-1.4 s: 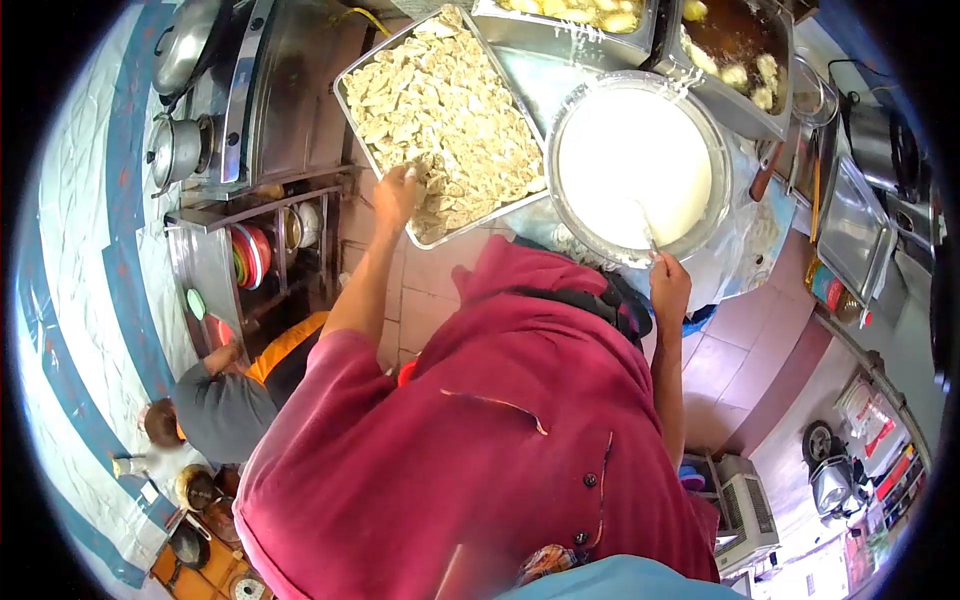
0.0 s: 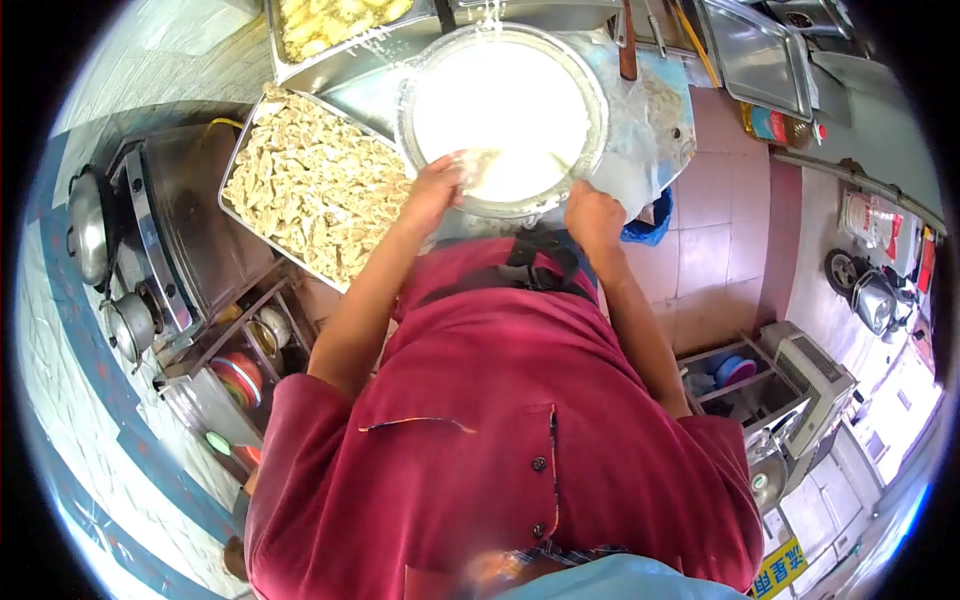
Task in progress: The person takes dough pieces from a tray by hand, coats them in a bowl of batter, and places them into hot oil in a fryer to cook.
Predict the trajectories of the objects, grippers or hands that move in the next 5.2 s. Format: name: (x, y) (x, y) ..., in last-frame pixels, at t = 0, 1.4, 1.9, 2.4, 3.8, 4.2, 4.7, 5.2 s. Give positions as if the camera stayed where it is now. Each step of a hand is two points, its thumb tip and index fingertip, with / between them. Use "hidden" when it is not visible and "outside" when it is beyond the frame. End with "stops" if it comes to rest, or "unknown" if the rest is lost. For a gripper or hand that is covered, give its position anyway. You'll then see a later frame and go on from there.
metal spoon: (561, 165) (547, 177) (554, 166) (553, 168) (561, 153) (549, 160) (540, 150) (524, 162)
pale dough piece: (474, 162) (495, 170) (494, 161) (494, 161) (513, 50) outside hidden hidden
left hand: (468, 169)/(472, 156) (493, 153)/(498, 161) (488, 146)/(493, 155) (485, 145)/(495, 154) (493, 43)/(504, 44) outside (330, 87)/(322, 80) (324, 263)/(307, 260)
right hand: (580, 196)/(581, 198) (570, 191)/(569, 192) (574, 196)/(577, 199) (572, 196)/(578, 202) (577, 171)/(567, 176) (582, 188)/(573, 196) (573, 176)/(562, 178) (556, 182)/(548, 186)

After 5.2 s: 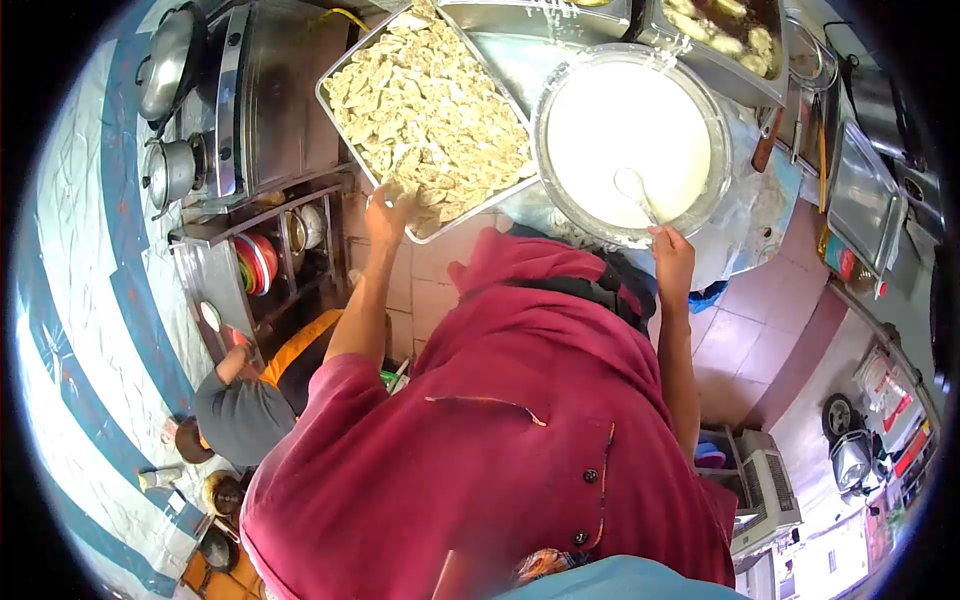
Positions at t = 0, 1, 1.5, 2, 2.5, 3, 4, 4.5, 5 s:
metal spoon: (641, 198) (638, 201) (685, 216) (687, 221) (682, 220) (677, 219) (643, 218) (684, 196) (654, 209)
pale dough piece: (402, 192) (405, 177) (434, 162) (620, 182) (624, 186) (614, 191) (631, 188) (638, 174) (733, 20)
left hand: (405, 196)/(387, 185) (411, 188)/(395, 183) (426, 164)/(433, 151) (619, 194)/(619, 173) (621, 205)/(616, 181) (615, 174)/(614, 182) (637, 174)/(637, 182) (635, 161)/(638, 166) (738, 15)/(727, 9)
right hand: (660, 231)/(650, 229) (656, 235)/(645, 234) (689, 247)/(687, 255) (687, 252)/(685, 259) (684, 251)/(679, 259) (677, 251)/(675, 257) (647, 237)/(638, 234) (684, 226)/(672, 224) (666, 239)/(652, 240)

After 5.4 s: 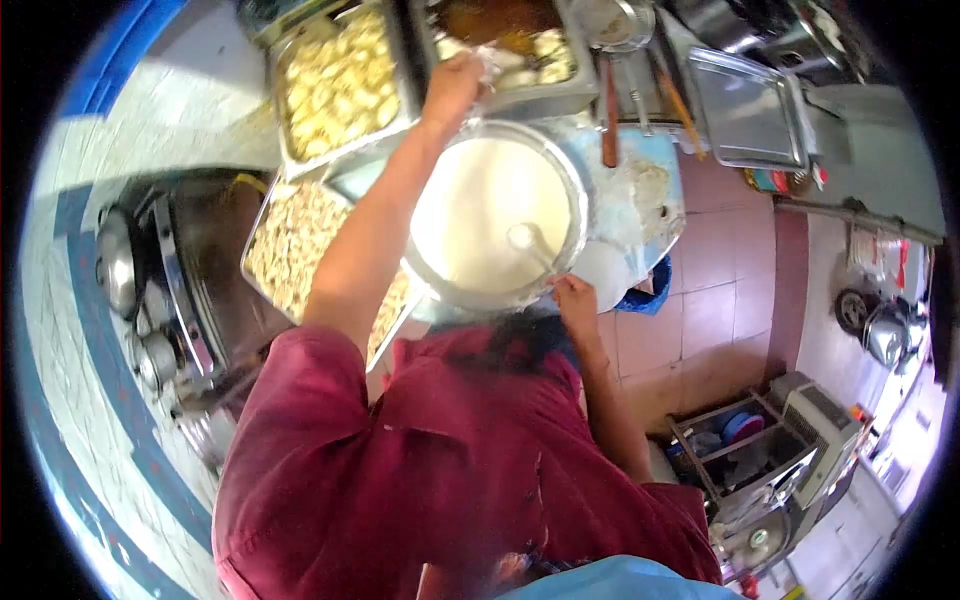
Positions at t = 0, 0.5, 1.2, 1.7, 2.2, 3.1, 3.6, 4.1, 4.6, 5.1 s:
metal spoon: (534, 250) (519, 270) (502, 277) (492, 283) (515, 278) (519, 283) (537, 263) (544, 270) (535, 268) (534, 267)
pale dough piece: hidden hidden hidden hidden hidden (344, 332) (424, 295) (488, 268) stops
left hand: (483, 63)/(490, 64) (492, 246)/(488, 222) (586, 283)/(589, 278) (598, 293)/(598, 290) (471, 267)/(474, 251) (360, 339)/(345, 322) (418, 290)/(426, 275) (491, 276)/(491, 259) (485, 259)/(486, 257) (478, 252)/(476, 260)
right hand: (560, 279)/(550, 285) (541, 298)/(537, 294) (518, 319)/(519, 306) (510, 320)/(509, 307) (530, 301)/(527, 301) (530, 302)/(525, 303) (549, 292)/(547, 292) (553, 295)/(556, 301) (550, 294)/(550, 296) (548, 293)/(551, 293)

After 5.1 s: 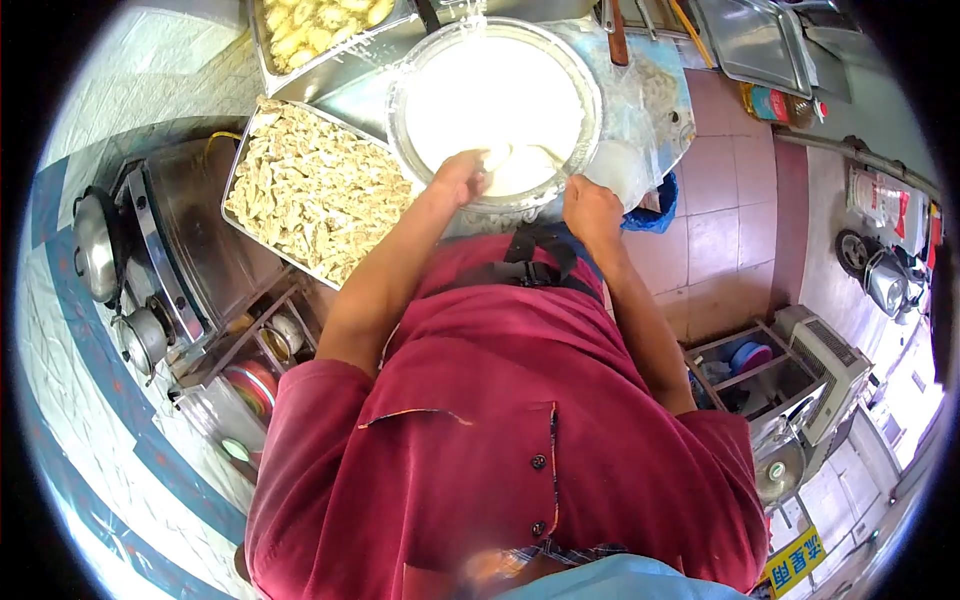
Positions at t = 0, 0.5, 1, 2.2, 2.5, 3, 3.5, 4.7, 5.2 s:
metal spoon: (550, 159) (530, 177) (541, 144) (553, 152) (558, 166) stops
metal-handled mesh skimmer: outside outside outside outside outside outside outside (685, 200) (758, 158)
pale dough piece: (497, 160) (504, 156) (504, 138) outside outside outside outside hidden hidden
left hand: (487, 149)/(485, 157) (496, 145)/(498, 149) (491, 133)/(494, 143) (426, 25)/(418, 13) (440, 131)/(433, 115) (452, 170)/(444, 151) (423, 169)/(416, 150) (539, 169)/(528, 159) (489, 154)/(477, 137)
right hand: (569, 183)/(572, 185) (549, 189)/(546, 192) (560, 159)/(548, 165) (579, 179)/(571, 162) (610, 81)/(616, 86) outside/(618, 0) (642, 28)/(637, 24) (670, 252)/(673, 234) (722, 235)/(721, 221)

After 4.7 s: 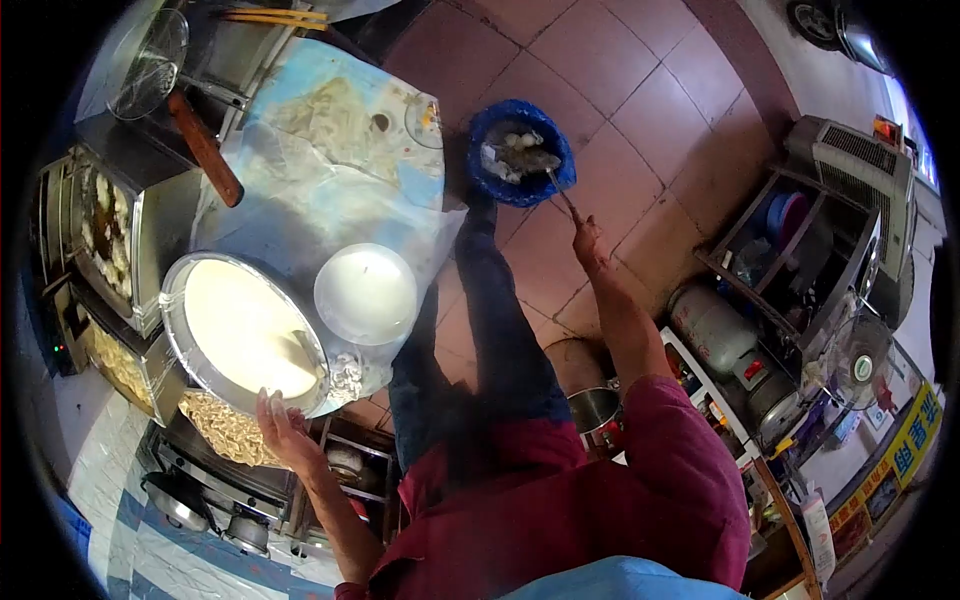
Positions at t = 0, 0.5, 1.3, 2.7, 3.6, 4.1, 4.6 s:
metal-handled mesh skimmer: (534, 160) (371, 155) (124, 490) (107, 469) (113, 458) (113, 446) (114, 465)
golden fried fritter: hidden hidden hidden hidden hidden (125, 405) (123, 425)
left hand: (276, 404)/(271, 391) (241, 435)/(229, 421) (246, 456)/(233, 444) (251, 455)/(239, 445) (254, 441)/(242, 431) (250, 444)/(239, 433) (218, 451)/(209, 437)
right hand: (577, 226)/(565, 201) (540, 268)/(533, 233) (136, 435)/(127, 424) (117, 415)/(108, 399) (139, 404)/(129, 378) (130, 391)/(128, 363) (126, 407)/(124, 391)

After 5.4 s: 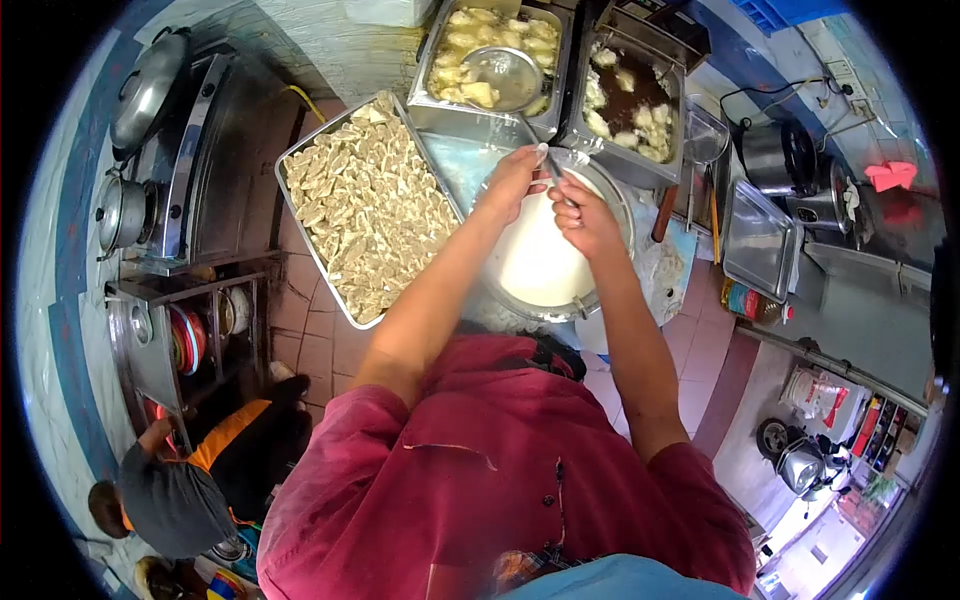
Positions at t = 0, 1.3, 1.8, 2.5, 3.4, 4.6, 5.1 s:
metal spoon: (579, 304) (579, 304) (579, 304) (579, 304) (579, 292) (600, 215) (524, 77)
golden fried fritter: (480, 94) (482, 82) (486, 89) (505, 86) (511, 90) (522, 90) (519, 91)
left hand: (541, 153)/(544, 155) (511, 154)/(512, 158) (512, 152)/(513, 157) (507, 149)/(508, 156) (504, 148)/(506, 155) (510, 124)/(515, 137) (507, 118)/(511, 134)
right hand: (564, 184)/(556, 172) (484, 92)/(504, 83) (491, 98)/(501, 86) (550, 108)/(556, 97) (581, 294)/(587, 294) (612, 215)/(602, 220) (555, 94)/(554, 101)

